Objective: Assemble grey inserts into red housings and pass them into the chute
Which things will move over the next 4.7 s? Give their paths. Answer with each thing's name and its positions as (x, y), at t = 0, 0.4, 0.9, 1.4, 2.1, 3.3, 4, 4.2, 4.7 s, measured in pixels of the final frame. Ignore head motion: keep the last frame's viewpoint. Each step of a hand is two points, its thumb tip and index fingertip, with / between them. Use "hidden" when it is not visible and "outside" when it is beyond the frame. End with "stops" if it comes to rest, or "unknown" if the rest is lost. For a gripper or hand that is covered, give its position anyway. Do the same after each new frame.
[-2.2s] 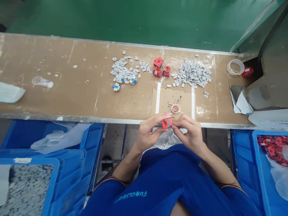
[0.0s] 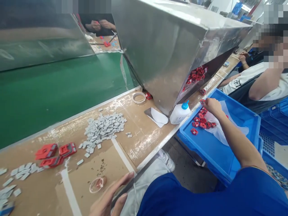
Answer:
red plastic housing: (51, 162) (51, 162) (51, 162) (51, 162) (53, 164) (82, 215) (86, 212) stops
white glue bottle with blue nozzle: (180, 113) (180, 113) (180, 119) (125, 99) (116, 96) stops
thin white applicator stick: (101, 184) (101, 184) (101, 184) (101, 184) (101, 184) (98, 183) (81, 208) (83, 208) (98, 187)
right hand: (205, 104)/(206, 105) (201, 92)/(201, 93) (173, 125)/(182, 113) (119, 101)/(128, 89) (122, 152)/(121, 142) (91, 186)/(102, 182) (79, 212)/(85, 210) (78, 215)/(83, 213) (94, 191)/(100, 189)

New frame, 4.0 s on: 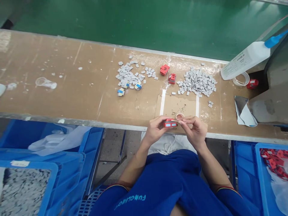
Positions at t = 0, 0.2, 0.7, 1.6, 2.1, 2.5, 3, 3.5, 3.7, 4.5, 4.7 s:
red plastic housing: (171, 124) (171, 124) (170, 123) (166, 123) (172, 126) (170, 125) (168, 127) (173, 127) (174, 126) (170, 128) (171, 130)
thin white applicator stick: (177, 121) (177, 121) (187, 119) (185, 119) stops
small grey insert: hidden hidden hidden (193, 94) (177, 126) (175, 125) (171, 127) (175, 127) (176, 126) (172, 128) (172, 130)
left hand: (173, 127)/(172, 120) (173, 127)/(172, 120) (172, 126)/(171, 119) (168, 127)/(169, 114) (177, 135)/(176, 119) (176, 131)/(177, 118) (172, 133)/(176, 118) (173, 132)/(179, 120) (173, 132)/(178, 121) (170, 134)/(175, 123) (170, 135)/(176, 124)
right hand: (179, 122)/(183, 125) (176, 123)/(179, 125) (187, 119)/(189, 121) (192, 98)/(192, 101) (180, 126)/(178, 128) (179, 125)/(176, 129) (177, 132)/(171, 130) (179, 132)/(178, 136) (180, 131)/(178, 135) (176, 133)/(174, 137) (177, 135)/(176, 140)

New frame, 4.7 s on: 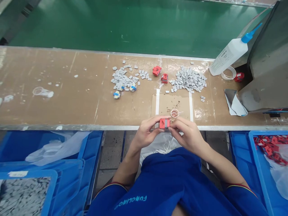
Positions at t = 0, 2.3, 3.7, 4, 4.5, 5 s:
red plastic housing: (165, 78) (161, 107) (165, 117) (165, 118) (164, 118) (159, 115)
thin white applicator stick: (179, 113) (179, 113) (180, 111) (170, 114) (170, 114) (177, 115)
left hand: (165, 129)/(169, 117) (162, 103)/(159, 99) (167, 121)/(164, 115) (167, 122)/(165, 115) (166, 122)/(165, 115) (161, 119)/(161, 109)

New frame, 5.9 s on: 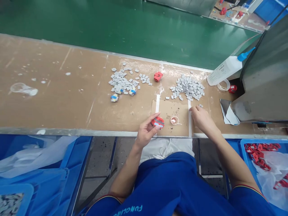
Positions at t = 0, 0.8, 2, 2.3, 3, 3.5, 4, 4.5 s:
red plastic housing: (158, 122) (167, 127) (168, 126) (170, 126) (173, 124) (171, 124) (166, 125) (169, 132)
small grey insert: (190, 109) (173, 128) (174, 127) (176, 125) (177, 125) (176, 125) (169, 126) (171, 132)
left hand: (160, 127)/(159, 114) (171, 135)/(169, 121) (172, 133)/(170, 118) (173, 133)/(172, 119) (176, 132)/(174, 118) (175, 131)/(173, 117) (168, 130)/(170, 118) (169, 138)/(175, 125)
right hand: (193, 112)/(189, 111) (175, 129)/(173, 131) (175, 127)/(175, 126) (177, 127)/(176, 123) (180, 126)/(178, 125) (180, 125)/(177, 126) (174, 128)/(168, 129) (173, 135)/(177, 139)

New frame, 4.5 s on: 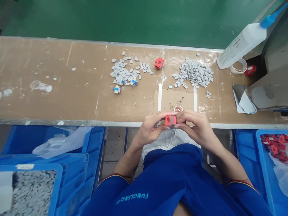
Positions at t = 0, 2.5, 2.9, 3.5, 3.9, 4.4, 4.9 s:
red plastic housing: (159, 63) (164, 71) (159, 97) (158, 110) (163, 113) stops
thin white applicator stick: hidden (180, 112) (180, 112) (178, 111) (181, 108) (186, 108) (170, 112)
left hand: (171, 127)/(177, 114) (174, 70)/(164, 67) (158, 91)/(160, 90) (161, 114)/(163, 103) (166, 117)/(165, 107) (170, 119)/(166, 109) (171, 119)/(166, 111)

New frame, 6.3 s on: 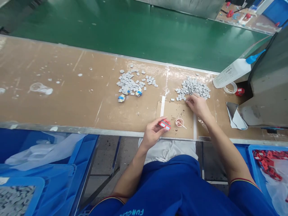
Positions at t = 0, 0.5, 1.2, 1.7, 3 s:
red plastic housing: (165, 125) (165, 125) (172, 128) (171, 127) (172, 131)
small grey insert: hidden (195, 106) (178, 129) (175, 127) (174, 131)
left hand: (169, 129)/(166, 119) (168, 130)/(167, 116) (177, 136)/(175, 121) (176, 133)/(174, 121) (173, 138)/(178, 125)
right hand: (188, 102)/(186, 103) (195, 111)/(193, 109) (181, 130)/(177, 132) (178, 129)/(173, 132) (179, 135)/(176, 137)

